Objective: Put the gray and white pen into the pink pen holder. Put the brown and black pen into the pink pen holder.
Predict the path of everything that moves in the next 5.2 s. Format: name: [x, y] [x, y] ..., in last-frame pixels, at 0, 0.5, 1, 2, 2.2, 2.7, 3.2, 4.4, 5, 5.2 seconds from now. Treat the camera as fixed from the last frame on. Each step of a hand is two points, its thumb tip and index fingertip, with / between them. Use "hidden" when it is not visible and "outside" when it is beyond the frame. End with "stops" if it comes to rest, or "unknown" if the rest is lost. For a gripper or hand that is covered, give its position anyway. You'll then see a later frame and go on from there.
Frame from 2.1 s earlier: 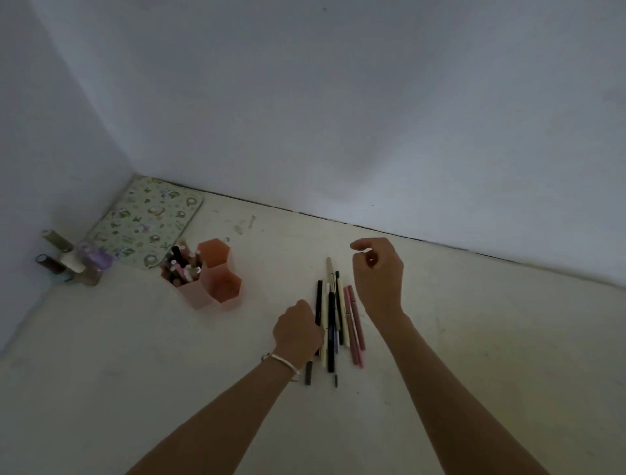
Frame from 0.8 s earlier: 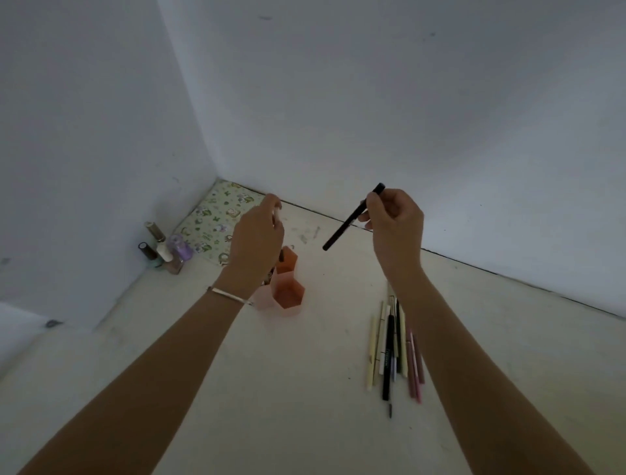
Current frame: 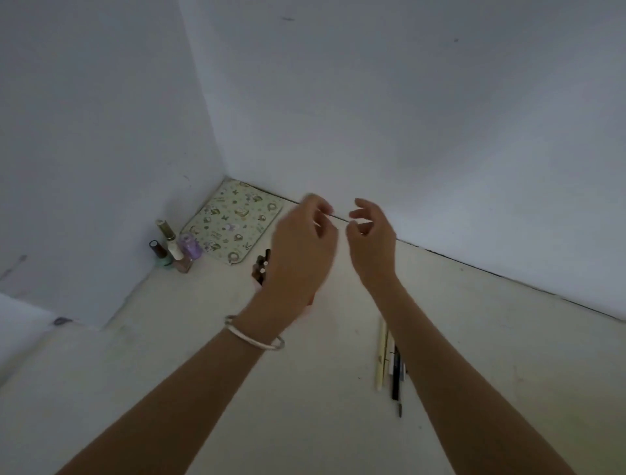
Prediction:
white pen with gray cap: [292, 241] [293, 256] [293, 256] hidden hidden hidden hidden hidden hidden hidden
black pen: [319, 239] [296, 247] stops
cream pen: [380, 355] [377, 316] [373, 267] hidden hidden [281, 250] [281, 250] hidden hidden hidden
white and beige pen: [404, 302] [404, 302] [403, 315] [316, 242] hidden hidden hidden hidden hidden hidden
thin tan pen: [392, 354] [392, 354] [392, 354] [392, 354] [392, 354] [392, 354] [412, 310] [291, 233] hidden hidden
brown pen: [439, 356] [439, 356] [439, 356] [439, 356] [439, 356] [439, 356] [530, 365] [330, 231] hidden hidden
left hand: [325, 222]/[332, 212] [386, 327]/[379, 317] [375, 262]/[373, 243] [276, 214]/[279, 192] [327, 229]/[334, 217] [391, 315]/[377, 315] [408, 285]/[403, 275] [273, 206]/[274, 199] [382, 295]/[379, 293] [399, 318]/[385, 317]
right hand: [354, 226]/[355, 202] [451, 279]/[441, 269] [402, 283]/[411, 290] [322, 231]/[321, 225] [356, 235]/[350, 220] [511, 294]/[497, 282] [544, 337]/[541, 331] [332, 233]/[344, 204] [463, 277]/[456, 247] [499, 305]/[492, 275]

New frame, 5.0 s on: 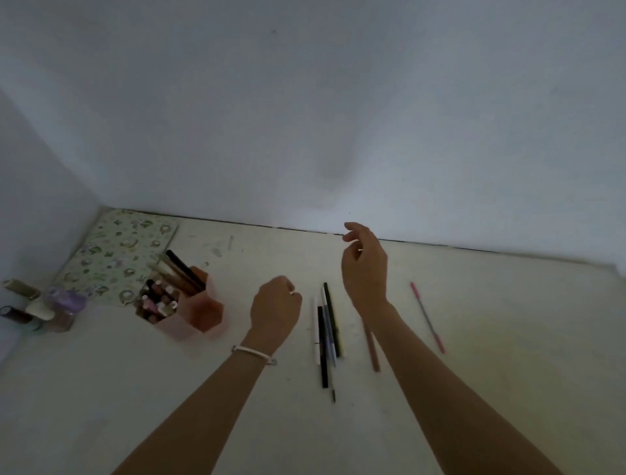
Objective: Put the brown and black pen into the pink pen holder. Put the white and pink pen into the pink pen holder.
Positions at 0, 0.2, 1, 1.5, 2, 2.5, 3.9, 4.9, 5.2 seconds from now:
pink and silver pen: [427, 317] [427, 317] [428, 298] [309, 225] [203, 245] [193, 257] stops
slim white pen: [316, 331] [316, 331] [324, 270] [175, 231] [186, 261] hidden hidden hidden hidden
thick black pen: [323, 347] [323, 347] [323, 347] [323, 347] [323, 347] [323, 347] [180, 244] [176, 274] [176, 281]
reddish brown pen: [372, 347] [372, 347] [372, 347] [372, 347] [372, 347] [372, 347] [307, 253] [224, 266] [203, 269]
left hand: [293, 292]/[291, 290] [317, 308]/[305, 311] [325, 253]/[320, 249] [178, 221]/[166, 203] [147, 245]/[141, 227] [282, 282]/[283, 276] [166, 220]/[161, 195] [218, 261]/[222, 247] [347, 333]/[333, 333]
right hand: [357, 255]/[345, 228] [392, 272]/[381, 247] [431, 316]/[435, 293] [317, 218]/[320, 183] [215, 242]/[216, 208] [323, 245]/[314, 216] [314, 239]/[313, 213] [282, 263]/[272, 233] [385, 280]/[373, 255]

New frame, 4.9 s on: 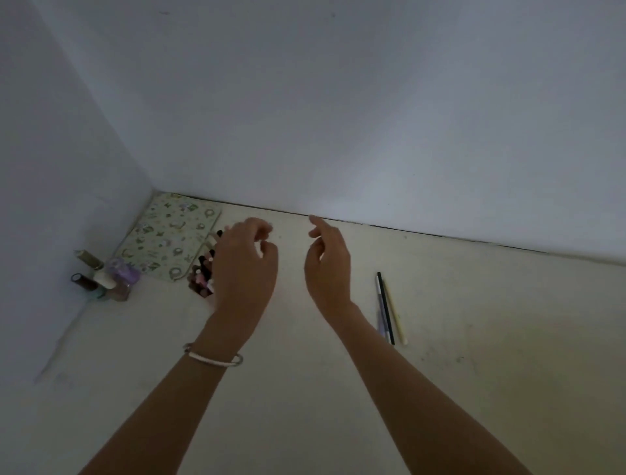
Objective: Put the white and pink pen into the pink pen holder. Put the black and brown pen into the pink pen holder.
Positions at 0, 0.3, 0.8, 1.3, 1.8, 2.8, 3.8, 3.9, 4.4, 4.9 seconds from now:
reddish brown pen: [267, 249] [246, 252] stops
purple nail brush pen: [381, 325] [381, 325] [382, 329] [350, 212] [282, 210] hidden hidden hidden hidden hidden
pale yellow pen: [395, 311] [395, 311] [395, 311] [423, 290] [381, 218] [238, 259] [244, 259] [244, 259] [244, 259] hidden
gray and white pen: [381, 309] [381, 309] [381, 309] [381, 309] [381, 309] [381, 309] [391, 232] [375, 229] [217, 223] [212, 232]
thin black pen: [386, 308] [386, 308] [386, 308] [386, 308] [386, 308] [386, 308] [423, 318] [410, 306] [305, 209] [278, 228]
left hand: [264, 241]/[268, 229] [381, 322]/[366, 322] [373, 341]/[364, 323] [341, 216]/[320, 181] [283, 214]/[262, 169] [214, 221]/[207, 191] [392, 245]/[381, 202] [376, 242]/[370, 210] [220, 217]/[207, 200] [222, 239]/[209, 208]
right hand: [322, 248]/[313, 218] [424, 271]/[414, 244] [419, 301]/[413, 282] [426, 303]/[432, 288] [383, 220]/[399, 188] [253, 259]/[240, 236] [433, 299]/[440, 284] [426, 305]/[428, 279] [312, 201]/[326, 163] [288, 223]/[300, 189]

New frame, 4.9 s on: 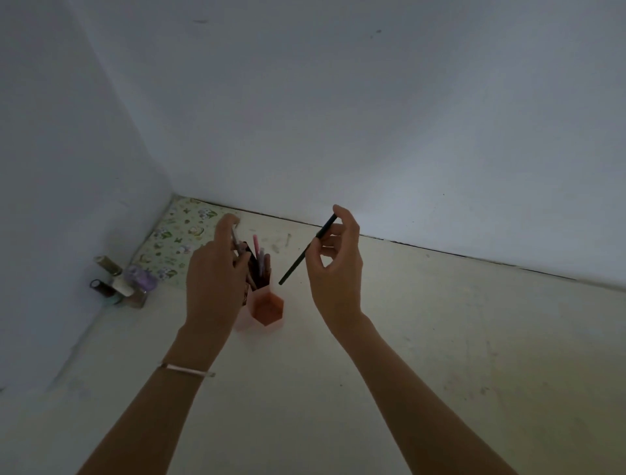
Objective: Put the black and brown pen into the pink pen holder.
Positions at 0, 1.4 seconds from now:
pink pen holder: [261, 302] [247, 228]
left hand: [246, 253]/[235, 221] [241, 224]/[237, 203]
right hand: [316, 241]/[332, 207] [259, 250]/[271, 236]

